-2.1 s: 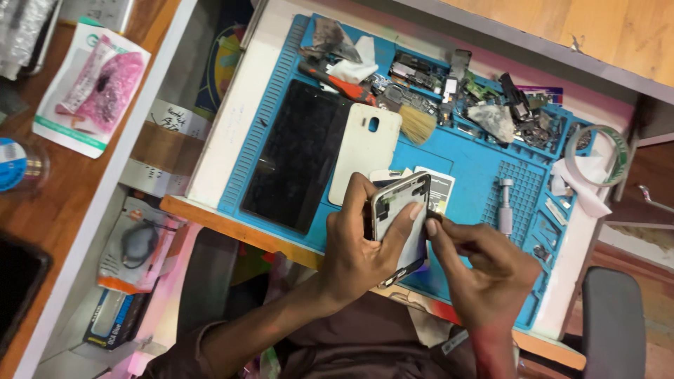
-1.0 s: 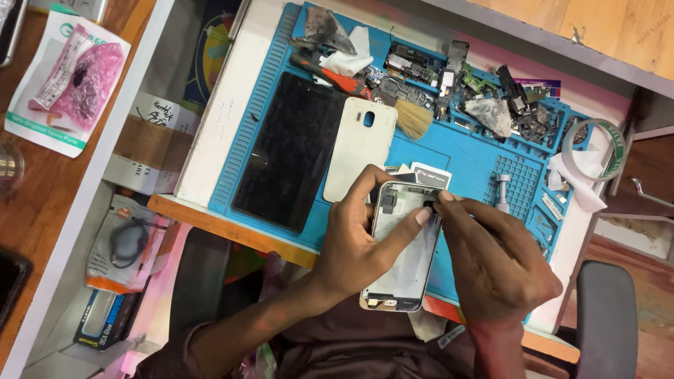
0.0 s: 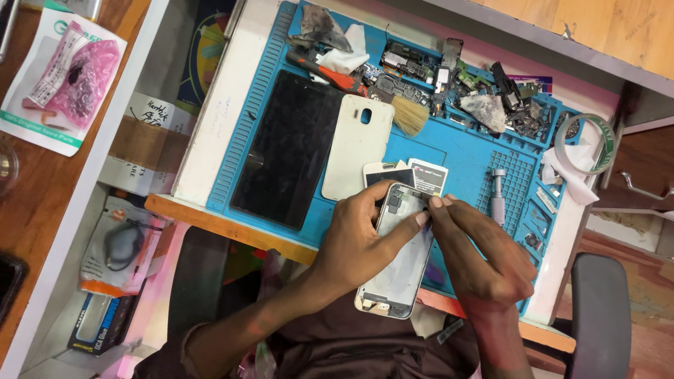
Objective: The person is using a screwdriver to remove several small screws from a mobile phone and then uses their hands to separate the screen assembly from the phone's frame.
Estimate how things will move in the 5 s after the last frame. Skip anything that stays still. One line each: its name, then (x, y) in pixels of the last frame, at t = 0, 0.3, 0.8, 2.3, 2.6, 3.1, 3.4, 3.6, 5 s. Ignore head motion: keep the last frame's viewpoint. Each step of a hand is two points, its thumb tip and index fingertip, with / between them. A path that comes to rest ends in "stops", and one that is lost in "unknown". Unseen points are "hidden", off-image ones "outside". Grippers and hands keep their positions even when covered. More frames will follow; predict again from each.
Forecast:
phone frame: (398, 252) (398, 253) (397, 255) (397, 273) (395, 265) (392, 271) (390, 274) (390, 274) (414, 260)
left hand: (423, 218)/(421, 200) (423, 218)/(422, 199) (423, 221)/(420, 201) (436, 259)/(433, 226) (431, 252)/(427, 216) (432, 264)/(423, 243) (435, 275)/(426, 242) (429, 276)/(423, 238) (418, 210)/(416, 215)
right hand: (440, 209)/(441, 196) (440, 212)/(439, 200) (441, 213)/(438, 201) (463, 237)/(456, 222) (453, 245)/(449, 221) (461, 240)/(445, 227) (458, 243)/(447, 231) (458, 242)/(447, 230) (466, 219)/(468, 206)

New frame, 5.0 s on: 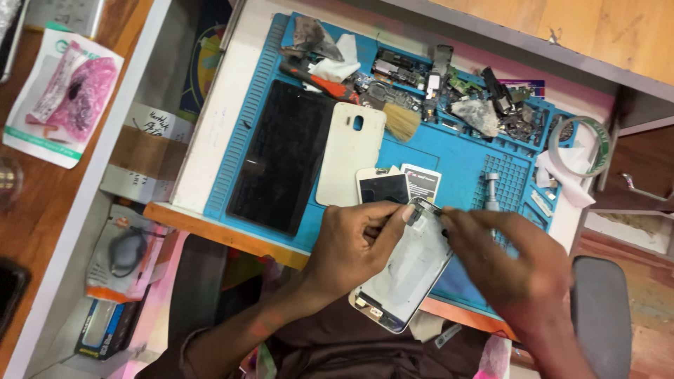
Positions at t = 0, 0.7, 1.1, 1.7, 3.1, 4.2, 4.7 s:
phone frame: (406, 265) (352, 232) (406, 272) (405, 257) (397, 195) (412, 219) (414, 222)
gold phone screen assembly: (382, 189) (382, 189) (382, 189) (382, 189) (469, 220) (436, 234) (433, 238)
silver precision screwdriver: (492, 200) (501, 188) (516, 209) stops
left hand: (410, 215)/(409, 220) (367, 194)/(391, 218) (411, 220)/(411, 237) (415, 225)/(408, 222) (374, 183)/(404, 162) (395, 203)/(430, 194) (401, 208)/(431, 195)
right hand: (458, 224)/(460, 211) (454, 217)/(464, 201) (467, 241)/(450, 217) (449, 230)/(445, 210) (495, 217)/(498, 181) (465, 207)/(466, 187) (465, 216)/(470, 187)

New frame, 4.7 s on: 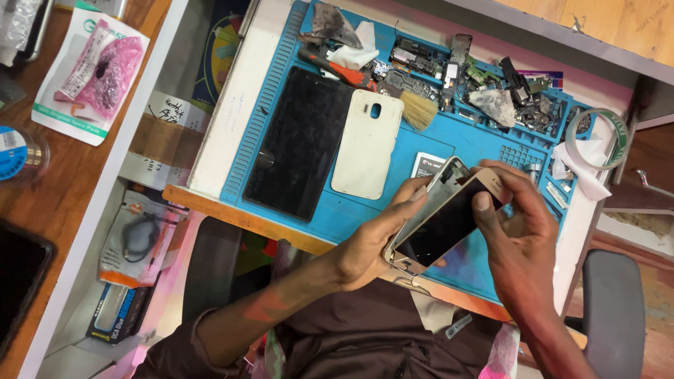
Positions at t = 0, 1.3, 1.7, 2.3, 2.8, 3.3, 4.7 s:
phone frame: (427, 208) (456, 244) (455, 232) (454, 233) (462, 256) (465, 279) (451, 233)
gold phone screen assembly: (448, 222) (490, 279) (473, 254) (468, 251) (470, 285) (500, 305) (464, 225)
left hand: (415, 194)/(444, 183) (452, 297)/(462, 237) (444, 283)/(462, 214) (438, 278)/(442, 216) (440, 336)/(461, 249) (445, 346)/(464, 273) (450, 264)/(455, 167)
right hand: (479, 201)/(484, 173) (505, 253)/(530, 253) (519, 239)/(529, 233) (510, 248)/(553, 228) (523, 280)/(559, 273) (514, 274)/(553, 277) (458, 249)/(490, 177)

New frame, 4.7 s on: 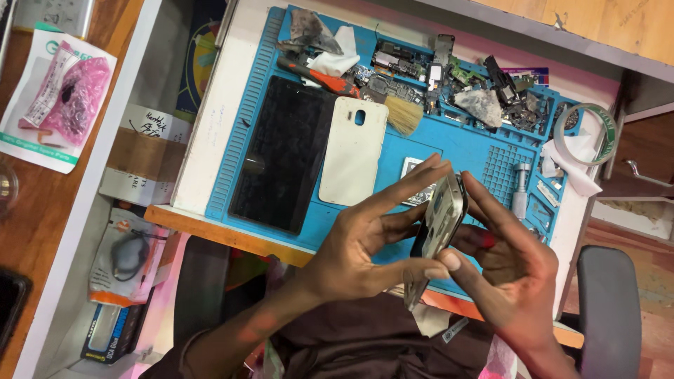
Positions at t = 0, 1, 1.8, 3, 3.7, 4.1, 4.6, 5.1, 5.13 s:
phone frame: (436, 238) (422, 235) (418, 236) (425, 237) (415, 242) (418, 220) (413, 214) (407, 207) (407, 206)
gold phone screen assembly: (444, 234) (450, 231) (457, 236) (432, 239) (430, 239) (419, 219) (414, 213) (410, 205) (411, 204)
left hand: (434, 272)/(437, 171) (424, 249)/(430, 160) (424, 235)/(426, 153) (431, 253)/(434, 166) (413, 227)/(422, 153) (420, 238)/(412, 148) (417, 251)/(402, 143) (419, 245)/(382, 128) (421, 244)/(382, 125)
right hand: (444, 253)/(474, 178) (467, 236)/(469, 188) (467, 231)/(465, 187) (433, 244)/(445, 189) (442, 248)/(452, 189) (427, 229)/(455, 173) (430, 228)/(458, 159) (440, 251)/(442, 184) (441, 248)/(442, 187)

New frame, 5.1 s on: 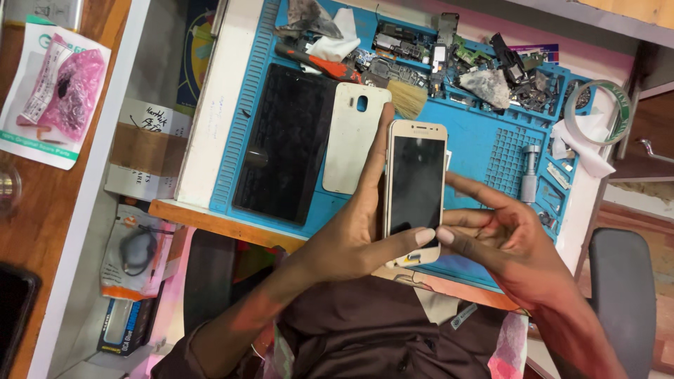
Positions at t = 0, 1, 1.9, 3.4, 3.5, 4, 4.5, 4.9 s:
phone frame: (411, 195) (437, 177) (447, 216) (437, 198) (431, 195) (448, 192) (444, 185) (447, 181)
gold phone screen assembly: (415, 193) (441, 176) (459, 218) (447, 203) (448, 208) (459, 218) (461, 203) (463, 194)
left hand: (426, 233)/(382, 111) (419, 225)/(414, 140) (423, 285)/(441, 177) (397, 243)/(429, 161) (402, 234)/(429, 161) (406, 216)/(430, 167) (414, 215)/(437, 172) (411, 233)/(402, 181)
right hand: (447, 237)/(448, 175) (443, 253)/(461, 158) (458, 246)/(489, 163) (460, 212)/(500, 158) (459, 217)/(492, 164) (497, 207)/(518, 178) (511, 171)/(502, 158) (510, 163)/(505, 145)

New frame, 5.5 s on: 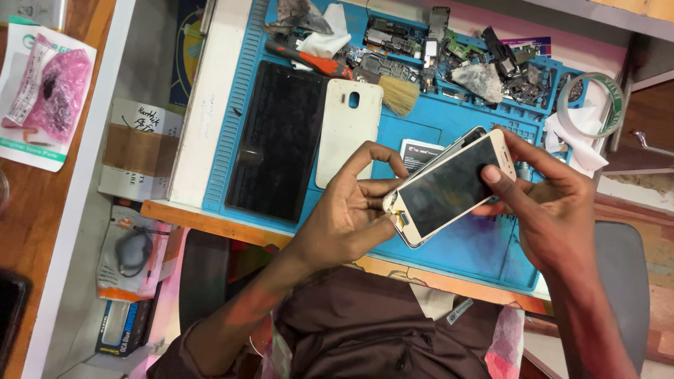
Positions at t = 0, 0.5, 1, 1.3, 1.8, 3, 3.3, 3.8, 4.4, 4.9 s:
phone frame: (444, 179) (442, 184) (436, 184) (423, 175) (425, 174) (432, 177) (430, 178) (431, 178) (439, 177) (480, 194)
gold phone screen assembly: (453, 187) (448, 182) (444, 173) (441, 174) (445, 173) (444, 175) (439, 181) (437, 179) (445, 177) (475, 188)
left hand: (396, 224)/(399, 173) (392, 220)/(403, 166) (399, 224)/(403, 155) (387, 218)/(405, 156) (387, 210)/(397, 144) (392, 221)/(411, 157) (392, 221)/(409, 182) (393, 220)/(412, 177) (417, 212)/(416, 163) (436, 261)/(440, 172)
right hand: (486, 174)/(499, 130) (498, 169)/(499, 131) (498, 162)/(491, 130) (493, 167)/(488, 131) (496, 164)/(493, 128) (497, 158)/(483, 129) (473, 176)/(480, 132) (464, 175)/(476, 135) (458, 192)/(494, 132) (475, 217)/(539, 126)

